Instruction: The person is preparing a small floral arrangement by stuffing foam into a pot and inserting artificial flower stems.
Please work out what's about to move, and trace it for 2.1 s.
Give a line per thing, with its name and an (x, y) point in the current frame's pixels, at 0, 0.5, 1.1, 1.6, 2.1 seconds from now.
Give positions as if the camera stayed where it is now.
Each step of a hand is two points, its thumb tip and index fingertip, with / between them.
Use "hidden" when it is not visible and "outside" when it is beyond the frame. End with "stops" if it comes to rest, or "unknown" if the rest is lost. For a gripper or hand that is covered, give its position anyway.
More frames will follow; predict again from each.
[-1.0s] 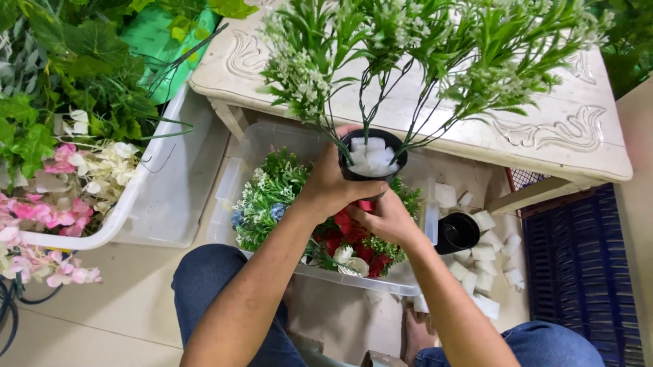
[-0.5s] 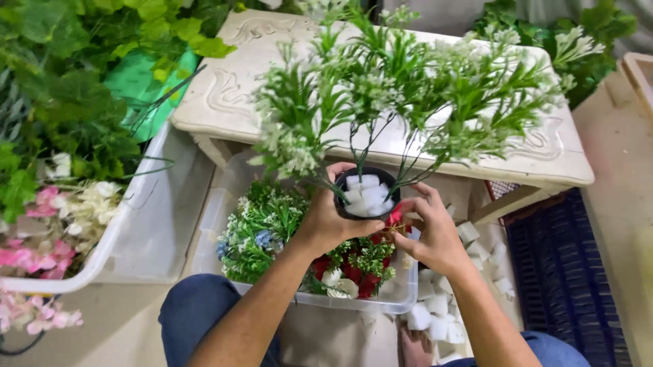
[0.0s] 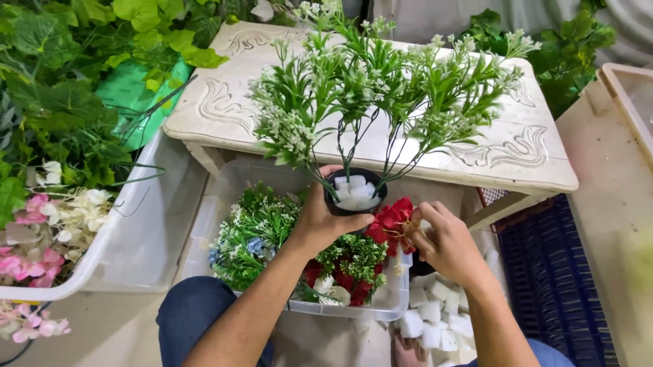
black pot with white foam and green sprigs: (354, 193) (350, 187) (355, 199) (374, 219) (377, 225)
red artificial flower: (392, 223) (385, 215) (409, 186) (390, 176) (387, 184)
left hand: (376, 221)/(345, 171) (375, 215)/(344, 172) (384, 225)/(355, 179) (400, 244)/(373, 187) (395, 251)/(384, 201)
right hand: (416, 232)/(414, 228) (403, 244)/(397, 230) (384, 223)/(403, 216) (393, 200)/(384, 205) (384, 217)/(381, 210)

